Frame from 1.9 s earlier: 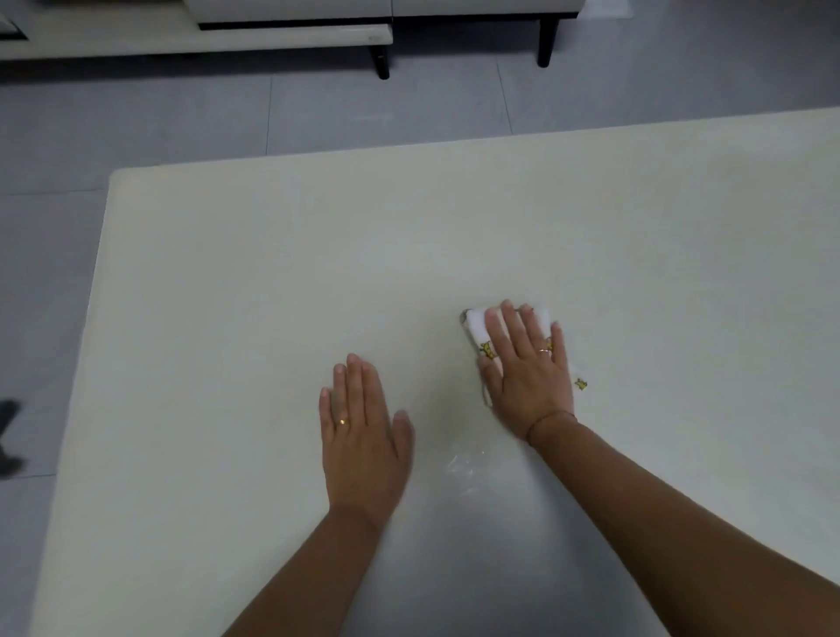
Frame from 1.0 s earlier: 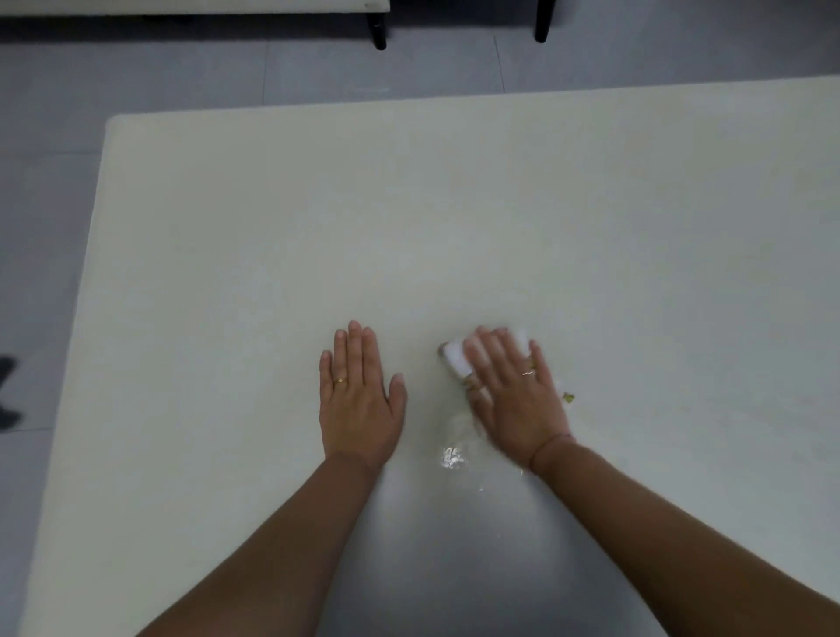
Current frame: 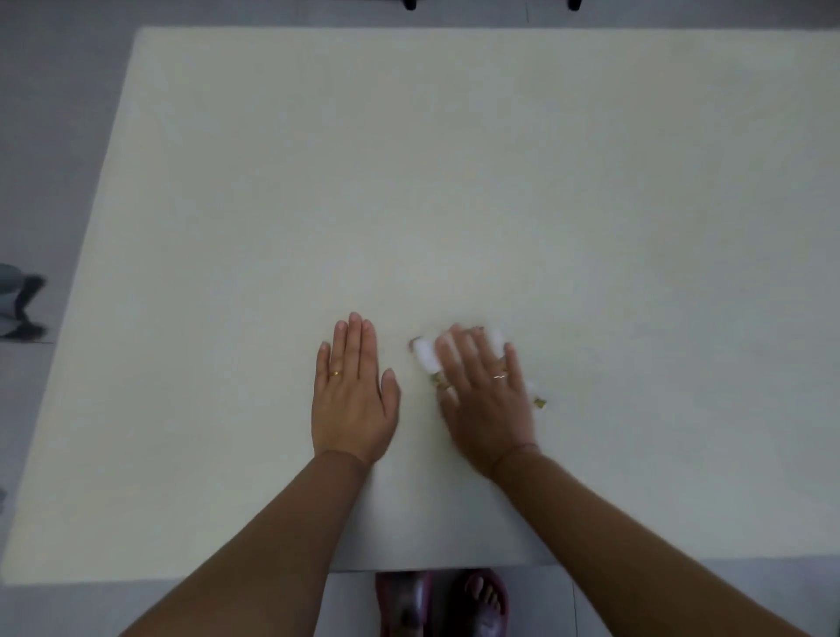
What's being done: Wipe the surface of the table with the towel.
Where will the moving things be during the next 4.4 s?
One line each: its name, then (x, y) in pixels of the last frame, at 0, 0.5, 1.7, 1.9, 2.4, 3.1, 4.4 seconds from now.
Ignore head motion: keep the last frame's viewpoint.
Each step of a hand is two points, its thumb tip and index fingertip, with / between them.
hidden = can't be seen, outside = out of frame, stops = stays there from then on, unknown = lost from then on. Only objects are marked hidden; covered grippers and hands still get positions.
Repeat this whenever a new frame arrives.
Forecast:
white patterned towel: (475, 374) (499, 413) (586, 486) (548, 514) (566, 519) (604, 445) (567, 337)
left hand: (384, 370)/(362, 325) (385, 384)/(358, 333) (433, 446)/(403, 387) (487, 434)/(460, 383) (502, 439)/(460, 387) (498, 437)/(459, 386) (487, 325)/(454, 287)
right hand: (449, 389)/(451, 345) (472, 428)/(474, 379) (546, 487)/(572, 439) (507, 530)/(510, 469) (529, 547)/(527, 480) (581, 464)/(571, 410) (527, 337)/(552, 297)

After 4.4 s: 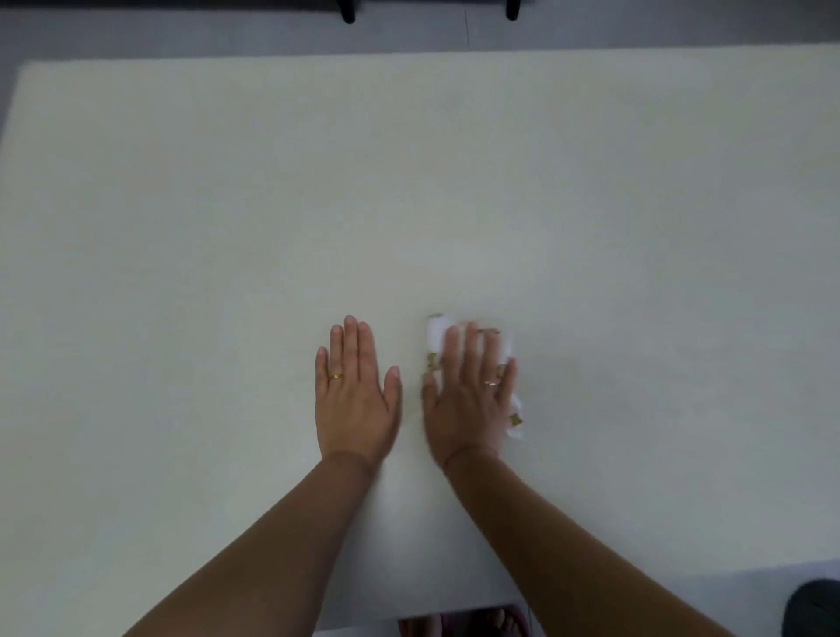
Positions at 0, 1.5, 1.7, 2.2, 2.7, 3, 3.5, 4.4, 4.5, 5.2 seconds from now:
white patterned towel: (471, 370) (473, 274) (435, 277) (419, 238) (415, 217) (484, 180) (496, 146) (420, 112) (462, 94) (525, 69)
left hand: (388, 365)/(357, 325) (386, 266)/(358, 233) (378, 270)/(359, 236) (378, 267)/(357, 236) (380, 270)/(360, 243) (378, 221)/(357, 192) (387, 175)/(357, 147) (376, 181)/(359, 153) (380, 172)/(361, 142) (427, 151)/(393, 121)
right hand: (431, 373)/(457, 330) (436, 268)/(463, 236) (413, 294)/(409, 258) (397, 257)/(393, 221) (390, 233)/(386, 195) (456, 181)/(475, 147) (470, 149)/(484, 116) (403, 128)/(396, 101) (441, 101)/(441, 70) (500, 68)/(512, 42)

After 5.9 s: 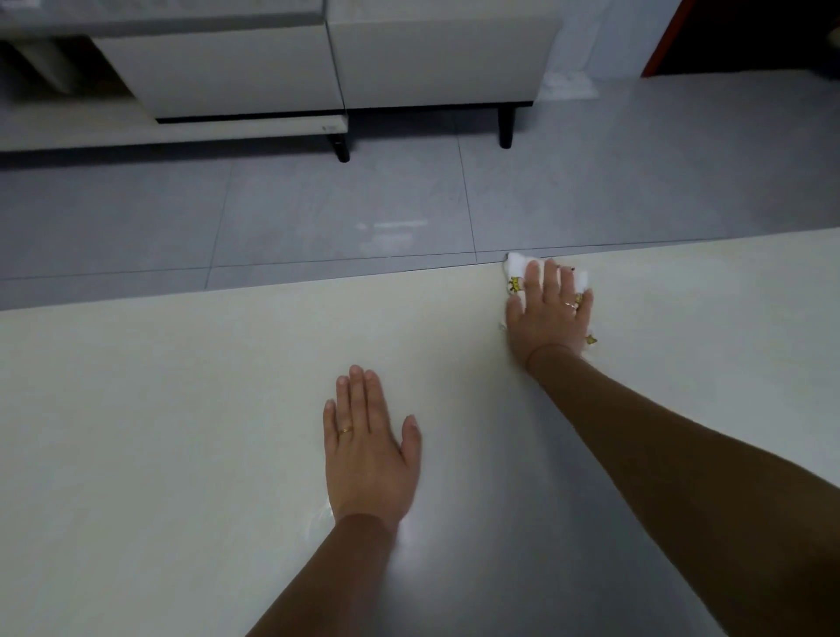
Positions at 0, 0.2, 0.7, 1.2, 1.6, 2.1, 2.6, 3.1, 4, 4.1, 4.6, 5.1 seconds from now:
white patterned towel: (547, 298) (494, 307) (524, 361) (557, 399) (619, 408) (667, 463) (694, 520) (727, 584) outside outside outside outside
left hand: (406, 414)/(363, 371) (405, 415)/(364, 371) (478, 465)/(429, 426) (490, 491)/(439, 447) (490, 491)/(439, 446) (502, 554)/(448, 499) (527, 621)/(473, 557) (529, 625)/(473, 560) outside outside outside outside
right hand: (517, 295)/(535, 262) (464, 316)/(467, 277) (495, 372)/(499, 328) (521, 405)/(538, 355) (582, 412)/(600, 367) (628, 464)/(642, 415) (655, 524)/(664, 468) (690, 592)/(695, 521) outside outside outside outside

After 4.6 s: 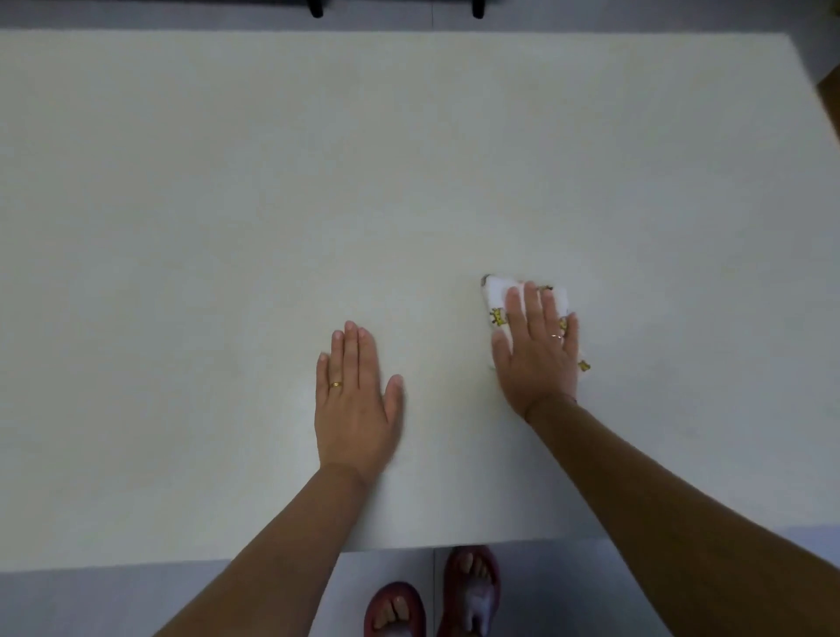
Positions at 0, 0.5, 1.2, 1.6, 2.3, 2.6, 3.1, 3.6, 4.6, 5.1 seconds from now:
white patterned towel: (532, 326) (528, 373) (518, 494) (593, 478) (638, 480) (650, 475) (648, 461) (644, 402) (607, 298) (595, 256)
left hand: (390, 374)/(358, 330) (392, 456)/(364, 407) (392, 458)/(360, 404) (396, 459)/(363, 405) (616, 512)/(593, 435) (584, 470)/(567, 411) (470, 381)/(437, 339) stops
right hand: (500, 334)/(516, 293) (491, 378)/(510, 336) (482, 506)/(500, 450) (597, 460)/(583, 456) (678, 471)/(680, 464) (614, 465)/(632, 420) (596, 474)/(613, 415) (609, 411)/(606, 363) (566, 308)/(582, 261) (564, 266)/(568, 224)

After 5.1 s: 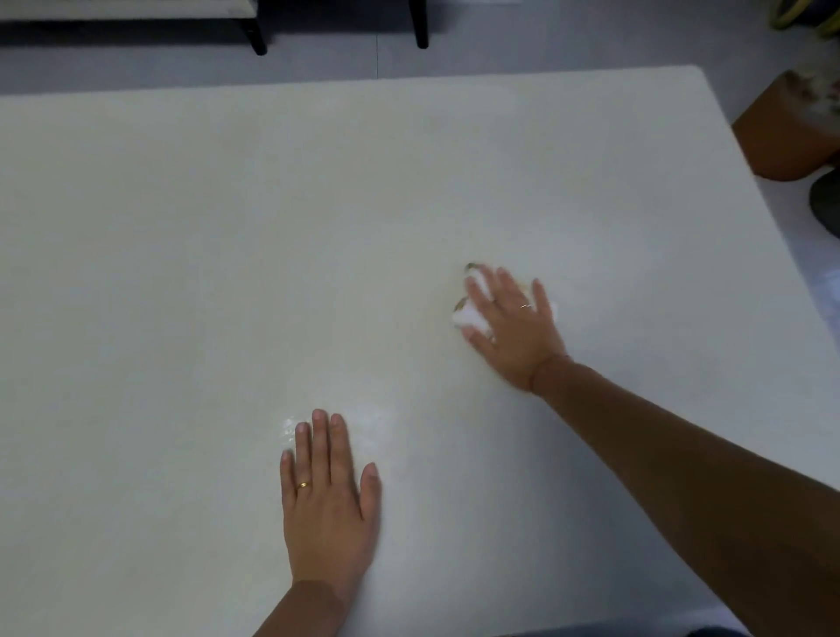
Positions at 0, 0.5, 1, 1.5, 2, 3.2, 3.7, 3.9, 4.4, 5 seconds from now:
white patterned towel: (503, 311) (500, 255) (481, 232) (467, 213) (443, 215) (485, 124) (499, 100) (444, 108) (509, 100) (516, 125)
left hand: (364, 466)/(332, 419) (423, 356)/(391, 312) (426, 347)/(404, 305) (427, 349)/(404, 307) (430, 339)/(404, 298) (413, 234)/(388, 200) (453, 198)/(423, 161) stops
right hand: (470, 324)/(475, 278) (469, 263)/(477, 222) (456, 252)/(450, 213) (442, 232)/(438, 191) (419, 238)/(410, 199) (451, 111)/(472, 89) (474, 84)/(489, 64) (413, 109)/(422, 80) (477, 94)/(493, 70) (486, 128)/(496, 97)

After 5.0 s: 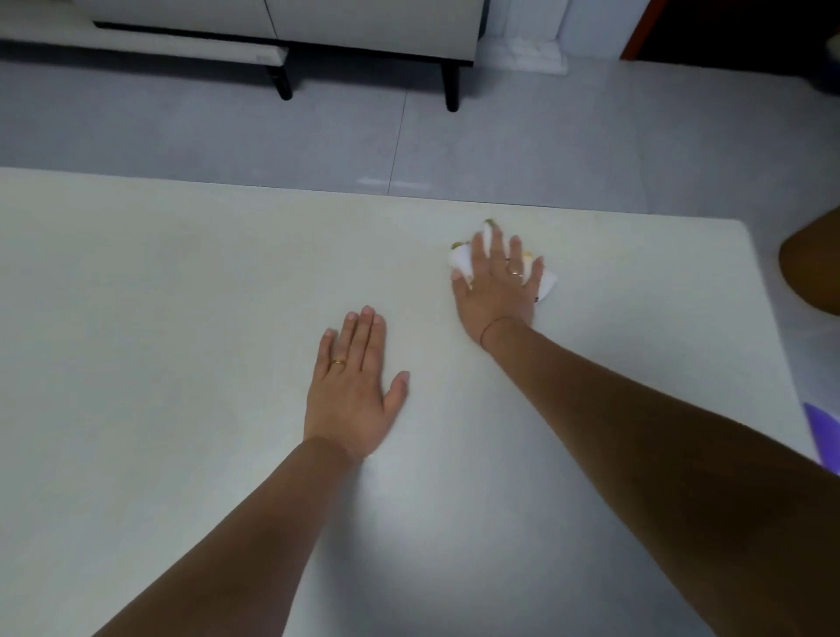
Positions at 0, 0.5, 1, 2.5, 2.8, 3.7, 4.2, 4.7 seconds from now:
white patterned towel: (500, 271) (491, 321) (505, 369) (611, 507) (533, 555) outside outside outside
left hand: (400, 368)/(373, 314) (450, 486)/(419, 424) (448, 486)/(417, 424) outside/(413, 556) outside/(412, 557) outside/(417, 624) outside outside
right hand: (462, 270)/(481, 233) (454, 328)/(471, 284) (467, 378)/(484, 329) (566, 493)/(600, 449) (500, 582)/(501, 520) outside/(517, 625) outside outside

